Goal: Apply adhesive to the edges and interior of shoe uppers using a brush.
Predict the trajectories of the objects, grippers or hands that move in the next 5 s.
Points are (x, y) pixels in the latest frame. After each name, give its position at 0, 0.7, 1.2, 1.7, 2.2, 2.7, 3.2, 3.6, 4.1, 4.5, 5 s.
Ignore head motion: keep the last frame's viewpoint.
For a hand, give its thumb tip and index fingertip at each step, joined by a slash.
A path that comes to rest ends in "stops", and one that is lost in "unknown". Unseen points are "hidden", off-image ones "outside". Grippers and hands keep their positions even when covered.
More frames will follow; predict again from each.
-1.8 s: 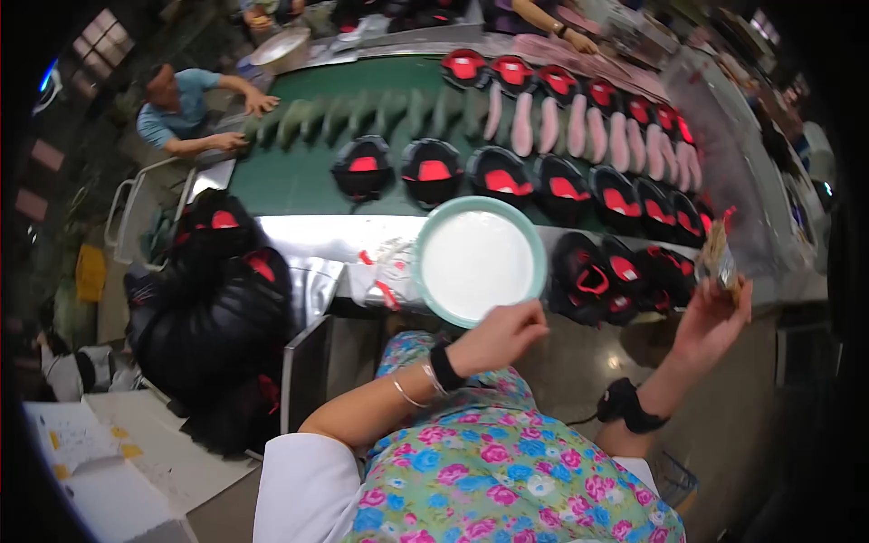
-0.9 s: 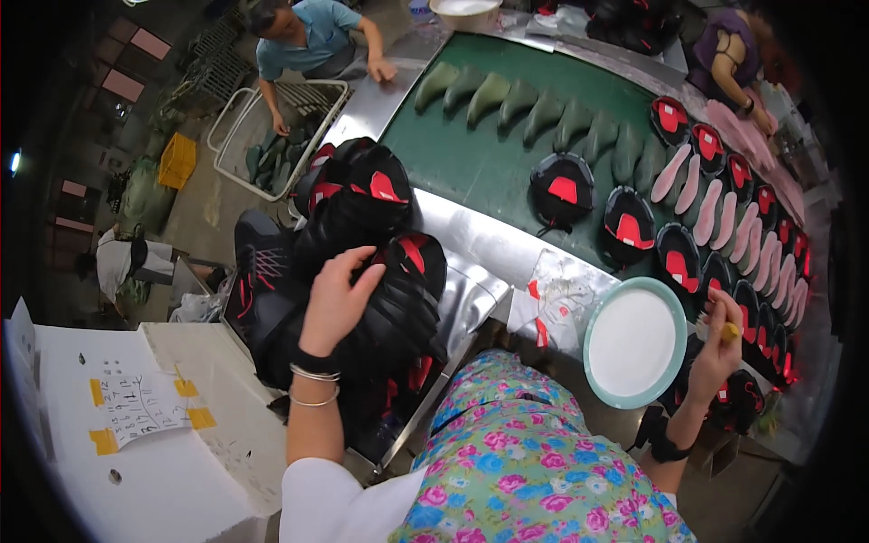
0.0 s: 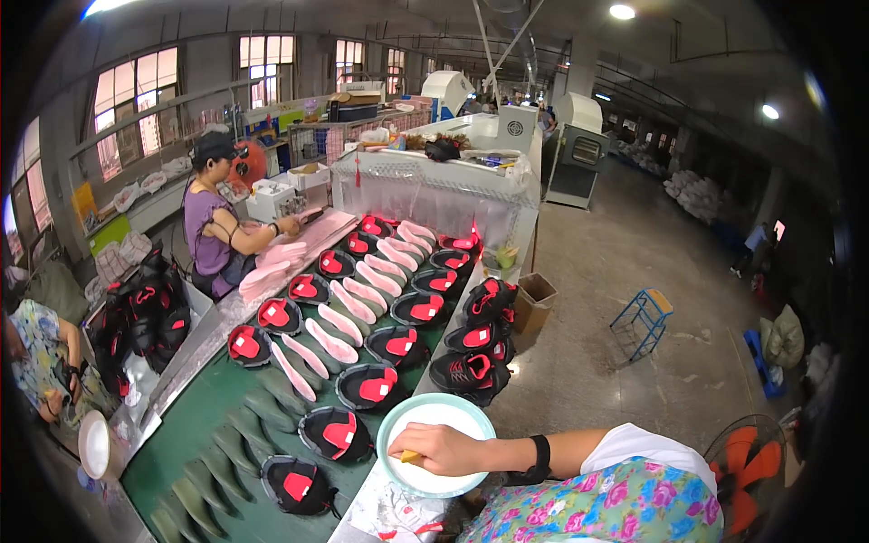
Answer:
yellow-handled glue brush: (409, 455) outside outside outside outside outside outside (426, 499) (441, 484) (433, 488) (446, 492)
left hand: (391, 476)/(365, 471) outside outside outside outside outside outside outside outside outside outside
right hand: (407, 459)/(394, 452) outside outside outside outside outside outside (410, 500)/(412, 491) (441, 487)/(439, 482) (438, 490)/(431, 482) (441, 495)/(443, 490)

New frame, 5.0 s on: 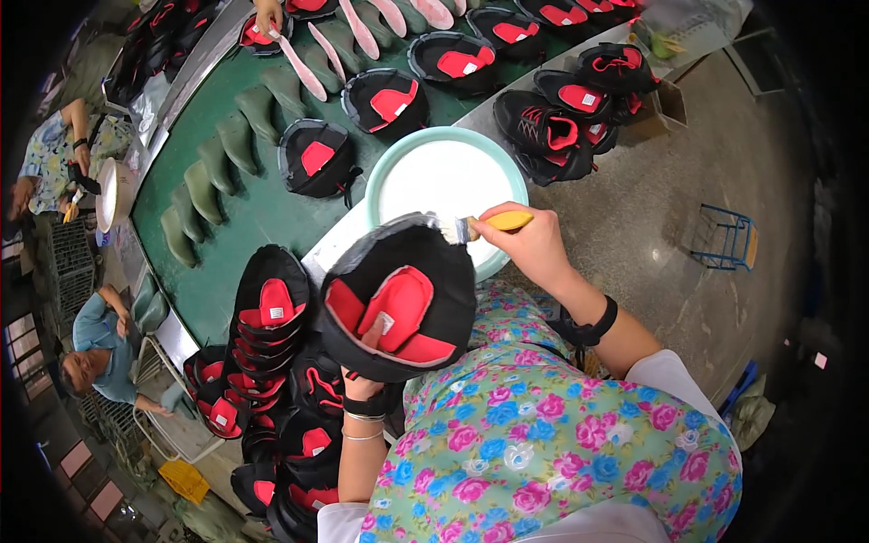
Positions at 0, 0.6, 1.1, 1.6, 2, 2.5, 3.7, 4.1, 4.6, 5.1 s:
yellow-handled glue brush: (489, 225) (446, 308) (350, 303) (386, 238) (426, 185) (430, 214) (320, 365) (417, 257) (433, 247) (403, 267)
black shoe upper with red lining: (398, 301) (338, 296) (367, 336) (412, 322) (273, 261) (276, 203) stops
black shoe upper with red lining: (273, 292) (273, 292) (273, 292) (273, 292) (273, 292) (268, 301) (267, 341) (357, 384) (354, 347) (358, 334)
left hand: (385, 332)/(384, 313) (343, 331)/(340, 316) (328, 335)/(340, 314) (372, 318)/(381, 304) (277, 287)/(274, 271) (273, 279)/(257, 272) (315, 368)/(279, 347) (347, 394)/(350, 378) (341, 383)/(343, 375) (344, 358)/(338, 338)
right hand: (480, 227)/(486, 220) (440, 322)/(448, 311) (372, 297)/(357, 280) (383, 239)/(388, 232) (423, 177)/(427, 177) (430, 204)/(435, 206) (322, 383)/(294, 370) (401, 256)/(409, 246) (430, 252)/(434, 241) (405, 270)/(410, 260)

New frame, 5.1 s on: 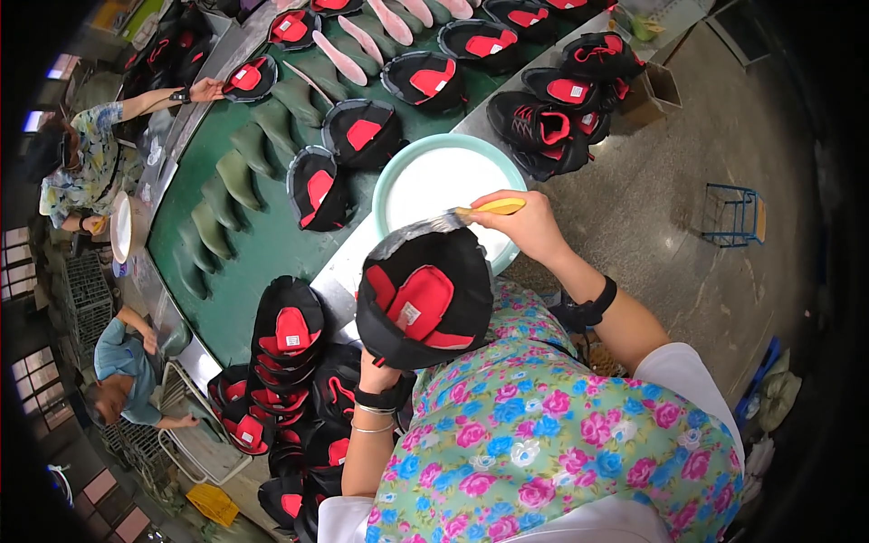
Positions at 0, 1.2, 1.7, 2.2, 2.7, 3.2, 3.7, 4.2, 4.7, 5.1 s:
yellow-handled glue brush: (471, 213) (364, 288) (390, 243) (416, 204) (383, 225) (306, 281) (317, 347) (430, 248) (431, 247) (385, 276)
black shoe upper with red lining: (424, 296) (370, 339) (406, 318) (268, 273) (285, 242) stops
black shoe upper with red lining: (289, 319) (289, 319) (289, 319) (289, 319) (272, 331) (216, 354) (257, 322) (370, 385) (360, 352) (370, 342)
left hand: (407, 328)/(397, 307) (336, 330)/(346, 316) (367, 315)/(379, 306) (281, 298)/(277, 286) (281, 329)/(265, 327) (224, 387)/(229, 392) (300, 358)/(279, 333) (341, 386)/(338, 370) (352, 380)/(348, 362) (353, 363)/(351, 343)
right hand: (475, 214)/(476, 207) (383, 293)/(368, 282) (386, 239)/(397, 238) (413, 189)/(420, 192) (379, 208)/(385, 213) (294, 284)/(286, 278) (317, 355)/(298, 350) (408, 249)/(420, 240) (431, 253)/(434, 240) (384, 286)/(383, 271)

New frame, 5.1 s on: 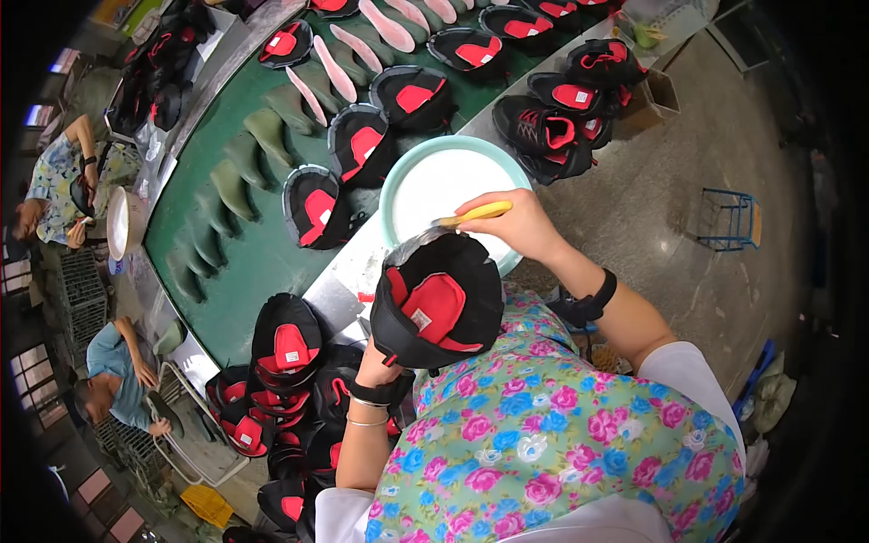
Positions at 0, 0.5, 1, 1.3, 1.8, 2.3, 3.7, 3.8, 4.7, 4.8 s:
yellow-handled glue brush: (464, 217) (466, 271) (444, 244) (408, 233) (321, 352) (401, 241) (291, 376) (304, 367) (434, 252) (435, 252)
black shoe upper with red lining: (436, 299) (379, 290) (372, 320) (381, 327) (411, 351) (374, 318) hidden hidden (280, 241) (280, 241)
black shoe upper with red lining: (288, 338) (288, 338) (288, 338) (288, 338) (288, 338) (288, 338) (284, 304) (282, 311) (384, 384) (379, 375)
left hand: (409, 327)/(404, 307) (367, 321)/(362, 307) (365, 349)/(363, 343) (365, 351)/(355, 330) (367, 317)/(366, 294) (336, 322)/(347, 317) (247, 373)/(243, 356) (243, 387)/(243, 361) (359, 423)/(359, 422) (352, 413)/(353, 406)
right hand: (464, 227)/(461, 213) (459, 271)/(472, 270) (447, 255)/(446, 239) (416, 249)/(407, 234) (338, 364)/(324, 349) (394, 231)/(407, 232) (293, 365)/(264, 364) (307, 369)/(282, 368) (434, 256)/(437, 247) (431, 256)/(434, 247)

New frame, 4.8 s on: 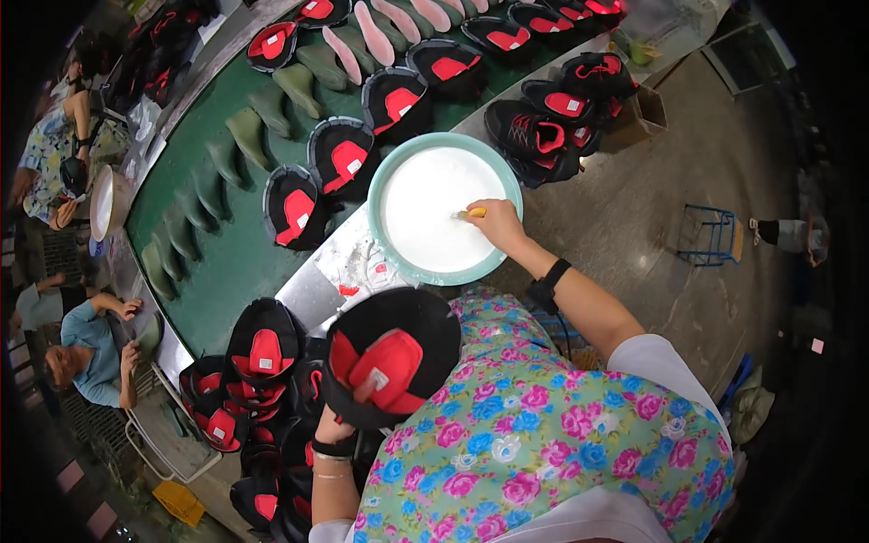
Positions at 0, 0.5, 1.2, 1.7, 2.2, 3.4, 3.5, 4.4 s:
yellow-handled glue brush: (471, 213) (445, 222) (460, 278) (448, 202) (344, 239) (424, 242) (405, 239) (453, 303)
black shoe upper with red lining: (392, 356) (420, 293) (362, 263) (349, 275) (408, 296) (265, 238) (259, 239) (260, 259)
left hand: (374, 390)/(375, 381) (398, 314)/(396, 297) (344, 294)/(336, 276) (309, 304)/(316, 295) (356, 290)/(378, 281) (262, 263)/(261, 254) (272, 251)/(268, 246) (234, 242)/(239, 230)
right hand: (467, 217)/(469, 209) (451, 229)/(449, 217) (460, 277)/(468, 276) (447, 207)/(450, 199) (344, 249)/(345, 240) (419, 234)/(426, 240) (399, 233)/(404, 242) (446, 292)/(443, 288)

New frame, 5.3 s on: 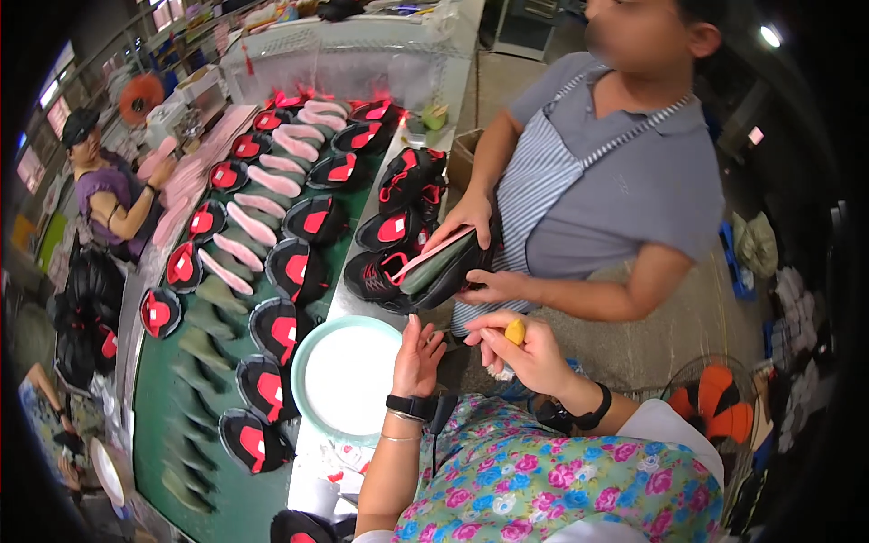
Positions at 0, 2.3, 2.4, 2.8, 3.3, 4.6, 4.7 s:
yellow-handled glue brush: (511, 346) (472, 198) (461, 198) (422, 196) (429, 206) (356, 431) (369, 435)
black shoe upper with red lining and laces: (452, 271) (190, 525) (189, 522) (196, 523) (203, 541) (330, 506) (347, 497)
green shoe last: (434, 267) (175, 518) (180, 514) (192, 510) (200, 518) hidden hidden
pink insole: (432, 252) (186, 509) (188, 506) (200, 502) (202, 495) stops
left hand: (411, 317)/(420, 317) (179, 509)/(176, 522) (183, 510)/(182, 522) (197, 521)/(203, 527) outside (360, 515)/(333, 495) (395, 505)/(343, 498)
right hand: (489, 333)/(473, 326) (439, 212)/(442, 208) unknown

